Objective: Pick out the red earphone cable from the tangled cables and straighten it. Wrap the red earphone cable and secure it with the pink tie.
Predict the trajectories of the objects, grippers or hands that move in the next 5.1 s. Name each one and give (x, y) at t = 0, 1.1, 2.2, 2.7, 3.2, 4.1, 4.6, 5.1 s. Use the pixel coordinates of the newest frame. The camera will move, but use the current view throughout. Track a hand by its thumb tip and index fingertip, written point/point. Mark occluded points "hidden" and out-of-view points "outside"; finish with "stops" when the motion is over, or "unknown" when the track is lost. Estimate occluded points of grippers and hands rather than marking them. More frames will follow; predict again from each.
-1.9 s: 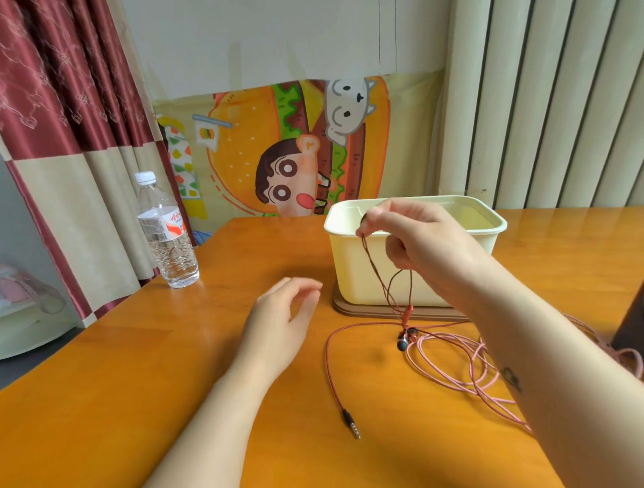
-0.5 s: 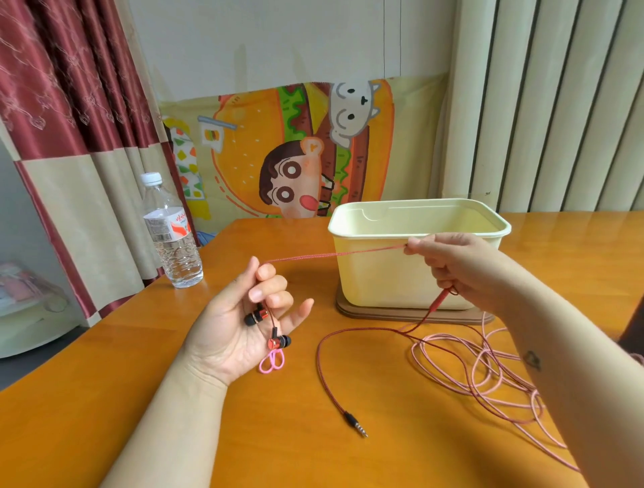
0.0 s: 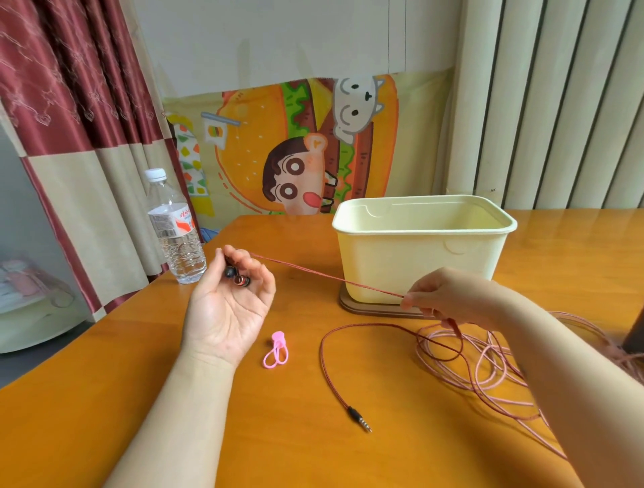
red earphone cable: (352, 283) (386, 281) (377, 231) (394, 263) (387, 200) (337, 297) (330, 316) (358, 309)
left hand: (225, 246)/(233, 246) (344, 299)/(355, 336) (341, 131)/(364, 169) (374, 184)/(387, 226) (369, 192)/(378, 225) (287, 245)/(304, 234) (280, 256)/(296, 248) (364, 271)/(389, 297)
right hand: (398, 297)/(402, 312) (375, 221)/(361, 221) (404, 285)/(394, 289) (389, 206)/(351, 195) (402, 192)/(388, 224) (353, 308)/(354, 341) (356, 348)/(363, 378) (354, 256)/(356, 292)

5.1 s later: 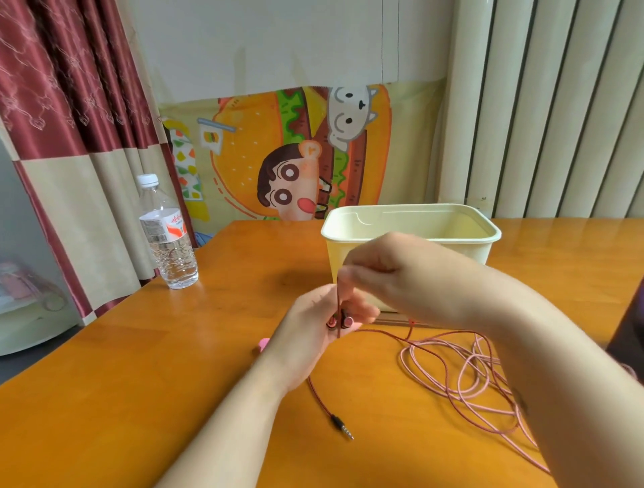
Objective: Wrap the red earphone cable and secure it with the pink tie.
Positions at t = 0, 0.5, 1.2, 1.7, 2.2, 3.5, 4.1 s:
red earphone cable: (340, 318) (327, 302) (340, 315) (350, 318) (299, 285) (315, 297) (320, 324)
left hand: (348, 279)/(372, 305) (316, 258)/(336, 263) (334, 276)/(364, 296) (348, 290)/(378, 308) (282, 251)/(308, 239) (303, 266)/(331, 270) (339, 298)/(345, 319)
right hand: (336, 265)/(337, 301) (338, 277)/(347, 305) (343, 319)/(354, 335) (352, 272)/(348, 280) (322, 321)/(323, 340) (323, 301)/(326, 328) (385, 228)/(387, 262)

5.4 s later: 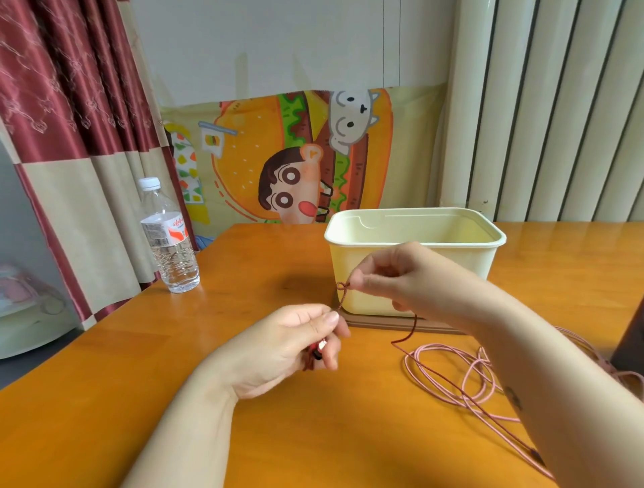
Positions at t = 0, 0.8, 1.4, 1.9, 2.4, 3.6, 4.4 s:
red earphone cable: (322, 340) (319, 326) (283, 286) (327, 312) (299, 284) (325, 321) (342, 332)
left hand: (339, 312)/(346, 337) (322, 294)/(332, 310) (271, 253)/(291, 248) (326, 284)/(351, 290) (290, 254)/(319, 245) (320, 274)/(316, 303) (338, 283)/(330, 317)
right hand: (343, 276)/(346, 290) (331, 267)/(318, 271) (308, 313)/(310, 342) (341, 234)/(339, 264) (318, 304)/(324, 332) (327, 281)/(321, 289) (344, 319)/(345, 321)

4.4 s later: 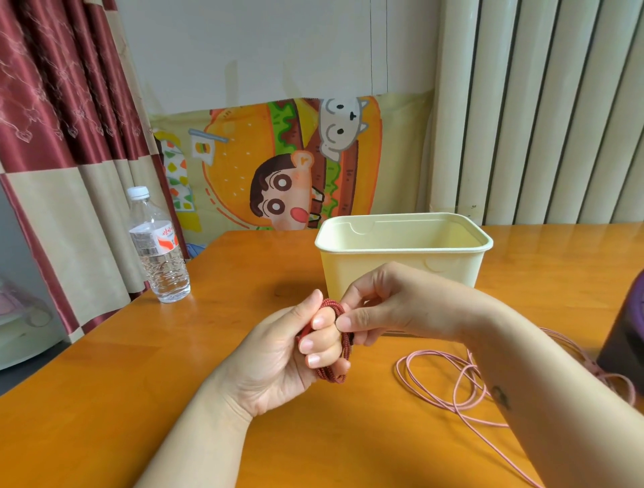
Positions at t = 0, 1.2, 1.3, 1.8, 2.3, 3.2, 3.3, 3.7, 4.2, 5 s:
red earphone cable: (332, 340) (339, 320) (340, 321) (337, 353) (328, 368) (297, 310) (274, 306) (244, 328) (276, 322) (278, 327)
pink magnetic cable tie: hidden hidden hidden hidden hidden (258, 373) (258, 373) (257, 374) (284, 342) (320, 307)
pink magnetic cable tie: hidden hidden hidden hidden hidden (248, 379) (248, 379) (243, 380) (276, 347) (272, 354)
left hand: (327, 291)/(319, 325) (338, 314)/(345, 312) (341, 316)/(345, 320) (348, 365)/(358, 347) (345, 343)/(334, 370) (295, 307)/(286, 321) (269, 302)/(263, 324) (240, 319)/(250, 342) (274, 316)/(288, 339) (272, 318)/(281, 343)
right hand: (334, 327)/(336, 329) (352, 302)/(353, 306) (355, 304)/(354, 304) (341, 331)/(333, 333) (336, 341)/(329, 347) (302, 304)/(293, 307) (288, 296)/(283, 300) (244, 360)/(256, 359) (285, 345)/(290, 340) (320, 301)/(316, 299)

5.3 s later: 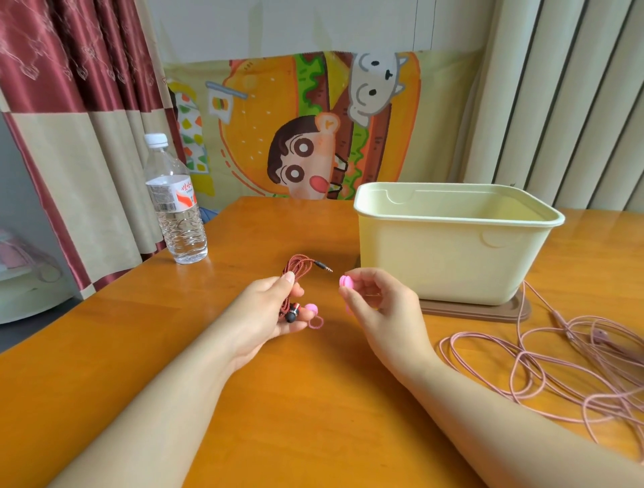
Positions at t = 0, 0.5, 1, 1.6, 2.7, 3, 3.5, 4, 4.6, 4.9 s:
red earphone cable: (294, 282) (311, 271) (322, 271) (305, 270) (407, 311) (396, 309) (392, 258) (407, 249) (435, 304) (444, 293)
pink magnetic cable tie: (347, 284) (331, 290) (333, 287) (337, 290) (429, 314) (421, 319) (394, 275) (412, 275) (441, 292) (441, 269)
pink magnetic cable tie: (313, 315) (297, 365) (297, 365) (297, 365) (297, 365) (297, 365) (297, 365) hidden hidden hidden
left hand: (292, 270)/(304, 292) (308, 259)/(318, 287) (319, 264)/(341, 290) (300, 263)/(318, 288) (402, 294)/(413, 325) (401, 284)/(421, 308) (384, 244)/(377, 294) (395, 240)/(393, 290) (425, 289)/(408, 327) (437, 278)/(415, 316)
right hand: (341, 284)/(341, 281) (327, 299)/(331, 290) (329, 295)/(334, 287) (344, 265)/(351, 272) (390, 270)/(380, 276) (388, 270)/(381, 279) (390, 298)/(370, 282) (399, 320)/(396, 311) (458, 278)/(437, 276) (423, 262)/(429, 260)

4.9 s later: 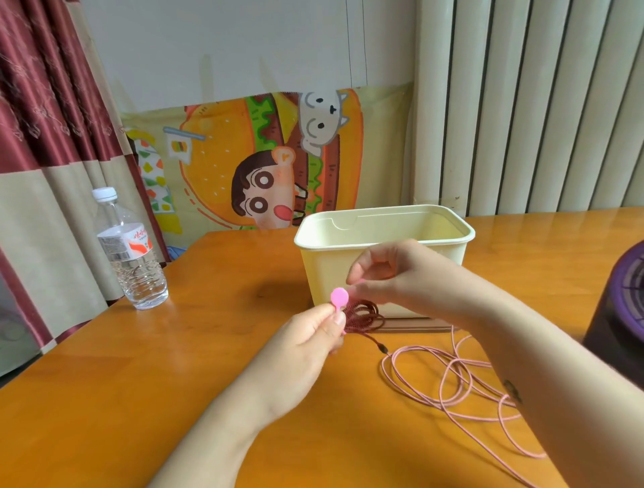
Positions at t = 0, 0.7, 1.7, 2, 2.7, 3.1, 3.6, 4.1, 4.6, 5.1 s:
red earphone cable: (357, 318) (320, 302) (290, 285) (300, 283) (298, 301) (312, 294) (309, 292) (309, 297) (307, 314) (308, 303)
pink magnetic cable tie: (340, 300) (314, 285) (290, 278) (299, 279) (302, 292) (318, 289) (320, 280) (318, 282) (321, 302) (318, 293)
left hand: (349, 305)/(335, 342) (309, 282)/(316, 294) (284, 271)/(298, 266) (296, 272)/(304, 272) (313, 299)/(323, 292) (316, 280)/(333, 275) (315, 290)/(325, 272) (314, 285)/(331, 275) (317, 300)/(335, 304) (314, 301)/(326, 285)
right hand: (342, 290)/(347, 287) (320, 293)/(327, 283) (304, 281)/(306, 270) (308, 288)/(308, 289) (309, 299)/(306, 303) (314, 288)/(320, 295) (316, 283)/(319, 277) (312, 280)/(313, 282) (323, 290)/(314, 290) (310, 297)/(311, 302)

